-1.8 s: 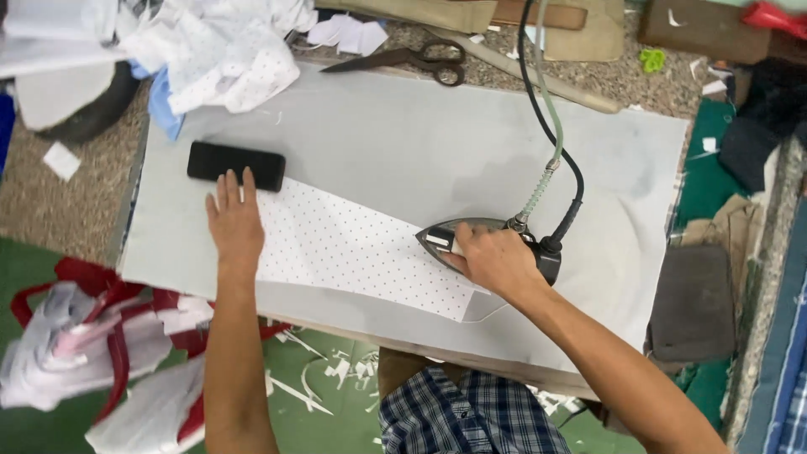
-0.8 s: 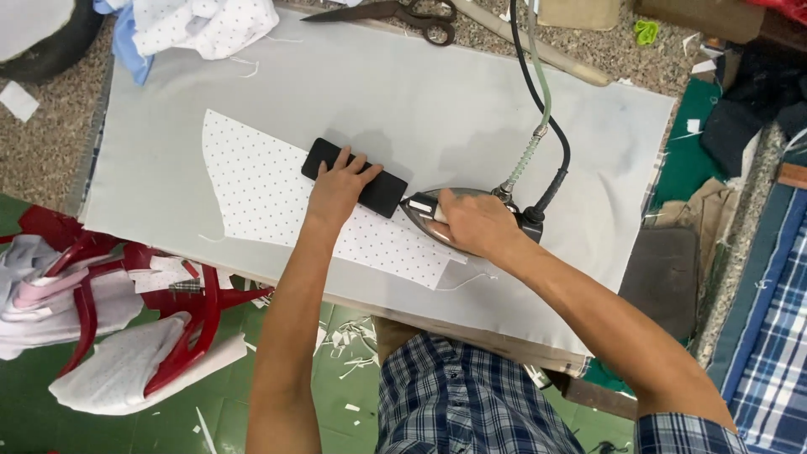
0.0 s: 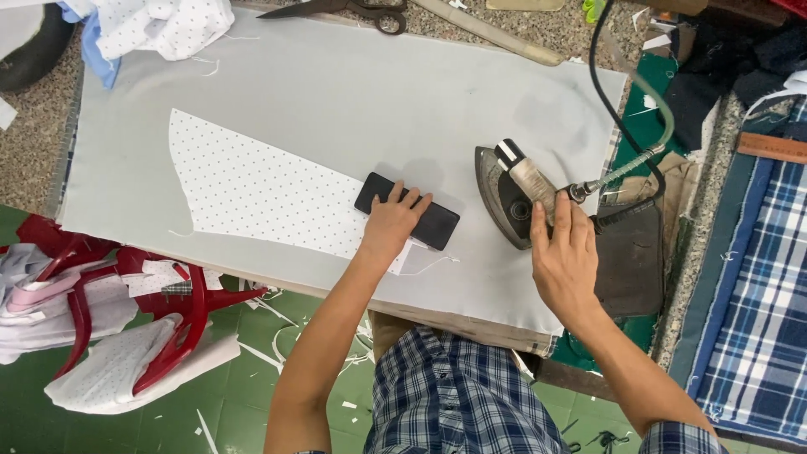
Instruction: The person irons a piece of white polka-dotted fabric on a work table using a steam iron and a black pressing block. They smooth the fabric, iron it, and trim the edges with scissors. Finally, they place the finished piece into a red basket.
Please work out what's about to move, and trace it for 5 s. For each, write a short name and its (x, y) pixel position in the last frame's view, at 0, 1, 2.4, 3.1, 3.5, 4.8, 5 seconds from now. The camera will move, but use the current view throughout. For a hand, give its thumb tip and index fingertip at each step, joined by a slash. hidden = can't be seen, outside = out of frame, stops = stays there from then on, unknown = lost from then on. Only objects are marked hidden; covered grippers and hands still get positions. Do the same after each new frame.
steam iron: (530, 202) (528, 201) (345, 215) (343, 214) (363, 216) (412, 230) (412, 229)
black pressing block: (407, 212) (407, 212) (275, 177) (275, 179) (286, 198) stops
left hand: (396, 230)/(429, 199) (393, 235)/(428, 199) (281, 208)/(300, 182) (280, 207)/(297, 184) (293, 221)/(309, 200) stops
right hand: (548, 230)/(539, 205) (541, 232)/(536, 204) (345, 185)/(362, 204) (348, 181)/(366, 200) (369, 181)/(381, 203) (428, 189)/(436, 220) (429, 189)/(437, 219)

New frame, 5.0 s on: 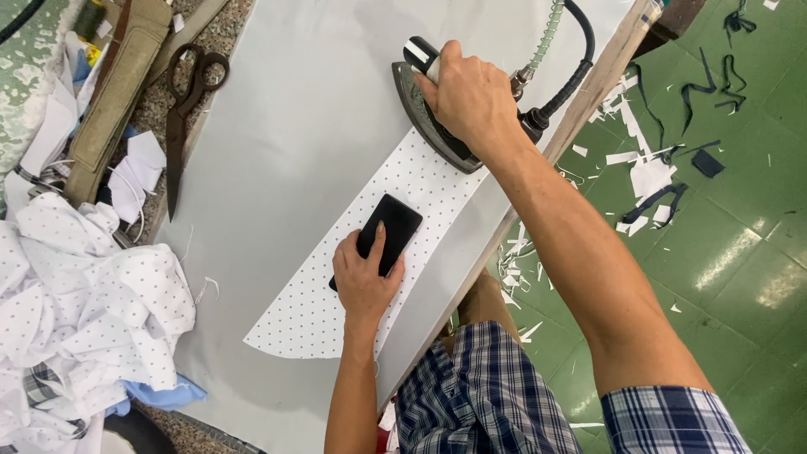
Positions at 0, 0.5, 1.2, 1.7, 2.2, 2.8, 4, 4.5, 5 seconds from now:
steam iron: (456, 113) (458, 106) (462, 98) (462, 98) (466, 97) (476, 81) outside outside (350, 259)
black pressing block: (377, 245) (378, 244) (378, 244) (379, 243) (380, 245) (380, 205) (437, 118) (334, 229) (242, 317)
left hand: (397, 249)/(381, 226) (399, 250)/(381, 225) (399, 250)/(381, 225) (399, 249)/(382, 225) (400, 248)/(382, 225) (407, 209)/(385, 181) (448, 147)/(423, 95) (345, 255)/(314, 214) (265, 331)/(221, 308)
right hand: (417, 74)/(455, 77) (419, 65)/(458, 69) (422, 56)/(462, 58) (423, 54)/(462, 58) (424, 57)/(464, 57) (434, 71)/(462, 53) (523, 27)/outside outside (331, 282)/(324, 240)

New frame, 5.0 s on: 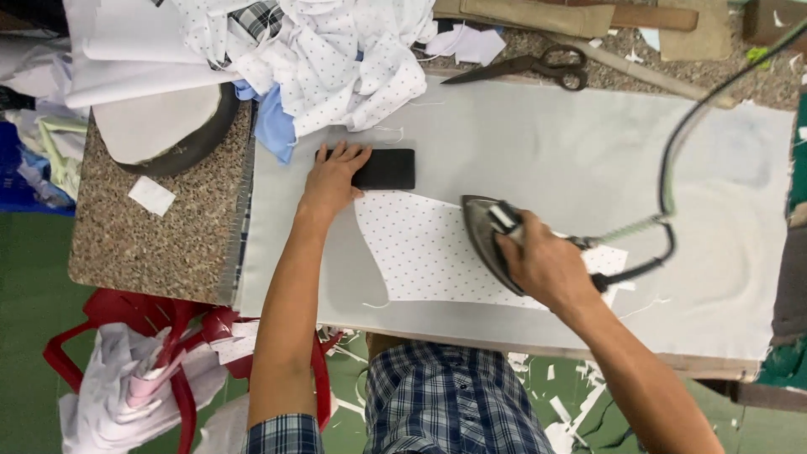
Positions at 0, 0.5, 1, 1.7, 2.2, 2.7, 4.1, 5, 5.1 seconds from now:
steam iron: (520, 250) (390, 248) (393, 277) (412, 281) (560, 263) (506, 299) (719, 241) stops
black pressing block: (368, 168) (369, 168) (371, 166) (368, 167) (443, 238) (393, 236) (581, 202) (602, 168) (602, 168)
large dark scissors: (530, 64) (530, 64) (530, 64) (530, 64) (530, 64) (530, 64) (530, 64) (526, 71) (539, 87)
left hand: (363, 192)/(370, 148) (364, 151)/(370, 150) (371, 164)/(375, 149) (365, 194)/(369, 149) (452, 267)/(447, 236) (405, 249)/(399, 235) (589, 224)/(596, 197) (458, 299)/(428, 287) (443, 297)/(409, 286)
right hand: (496, 243)/(519, 221) (354, 236)/(382, 228) (358, 267)/(386, 259) (373, 276)/(398, 267) (534, 251)/(561, 236) (473, 317)/(480, 287) (717, 218)/(734, 213) (553, 89)/(545, 63) (549, 121)/(552, 82)

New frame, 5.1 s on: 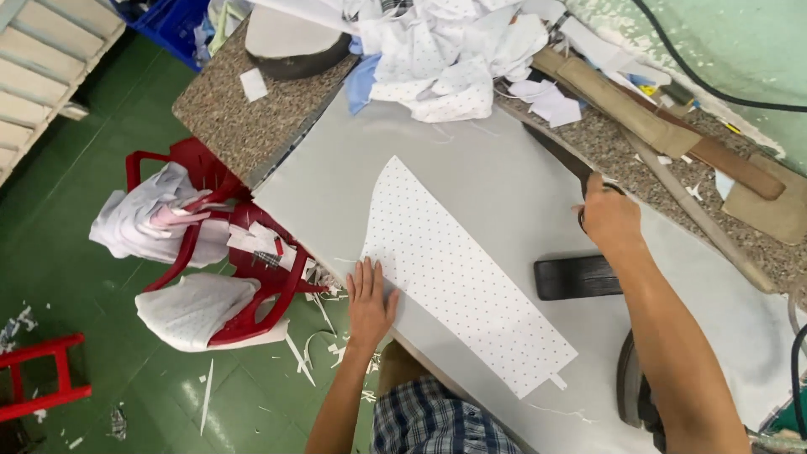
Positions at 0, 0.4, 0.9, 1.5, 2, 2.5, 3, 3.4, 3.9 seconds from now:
large dark scissors: (583, 173) (405, 329) (328, 327) (453, 424) outside outside outside (488, 442) (492, 438)
left hand: (397, 290)/(378, 263) (343, 254)/(323, 227) (355, 267)/(335, 227) (343, 265)/(320, 228) (559, 341)/(577, 302) (505, 400)/(532, 384) (513, 392)/(520, 394) stops
right hand: (577, 206)/(598, 176) (421, 368)/(425, 361) (352, 344)/(355, 375) outside/(439, 442) outside outside outside outside/(447, 448) (456, 453)/outside

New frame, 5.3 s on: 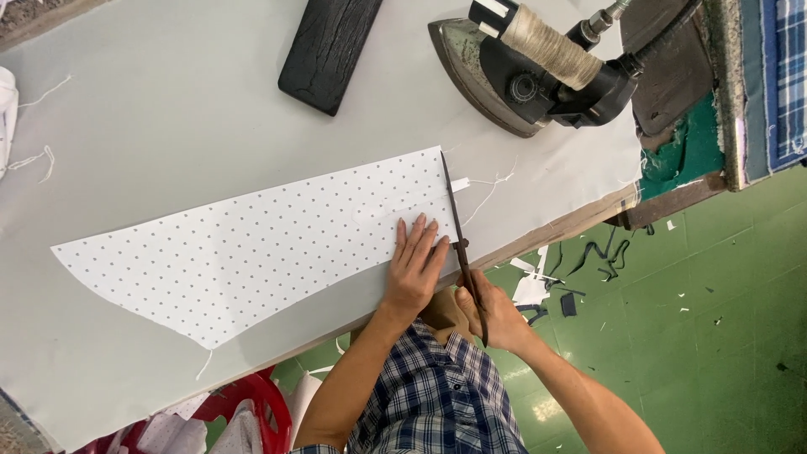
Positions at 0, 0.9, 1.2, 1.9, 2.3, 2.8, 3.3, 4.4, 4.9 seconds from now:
black pressing block: (330, 47) (330, 47) (330, 47) (330, 47) (330, 47) (330, 47) (330, 47) outside (267, 187)
large dark scissors: (462, 246) (464, 241) (467, 239) (501, 218) (488, 190) (329, 72) (271, 49) stops
left hand: (443, 245)/(450, 239) (443, 249)/(450, 239) (443, 248)/(449, 240) (453, 245)/(447, 235) (453, 244)/(448, 240) (302, 284)/(294, 277) (282, 240)/(233, 217) (311, 12)/outside (299, 204)/(252, 159)
right hand: (458, 283)/(456, 288) (456, 277)/(462, 295) (467, 277)/(465, 293) (514, 260)/(525, 265) (491, 250)/(512, 211) (377, 123)/(357, 76) (360, 238)/(344, 196) (547, 134)/(556, 65) (490, 48)/outside

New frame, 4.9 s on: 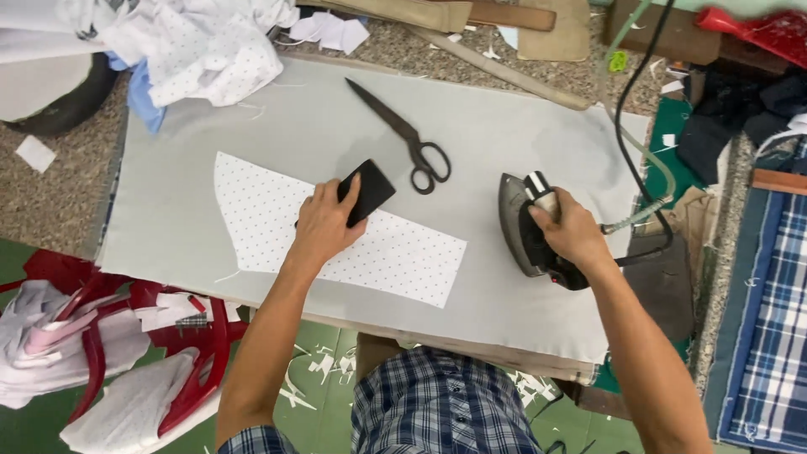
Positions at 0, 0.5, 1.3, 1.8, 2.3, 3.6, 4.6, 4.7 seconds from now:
steam iron: (542, 231) (345, 277) (445, 325) (574, 338) (549, 293) hidden hidden hidden
black pressing block: (353, 199) (231, 223) (255, 228) (356, 271) (510, 213) (437, 189) hidden hidden
white polka-dotted sleeve piece: (325, 237) (325, 237) (325, 237) (325, 237) (325, 237) (255, 282) (109, 449) (107, 439)
left hand: (363, 220)/(359, 179) (266, 220)/(262, 201) (283, 226)/(265, 203) (362, 280)/(361, 247) (501, 225)/(500, 196) (127, 327)/(126, 326) outside outside
right hand: (528, 209)/(552, 190) (315, 290)/(329, 261) (407, 322)/(431, 314) (554, 317)/(580, 316) (527, 272)/(550, 269) (305, 223)/(309, 216) (64, 379)/(66, 374) (72, 375)/(69, 366)

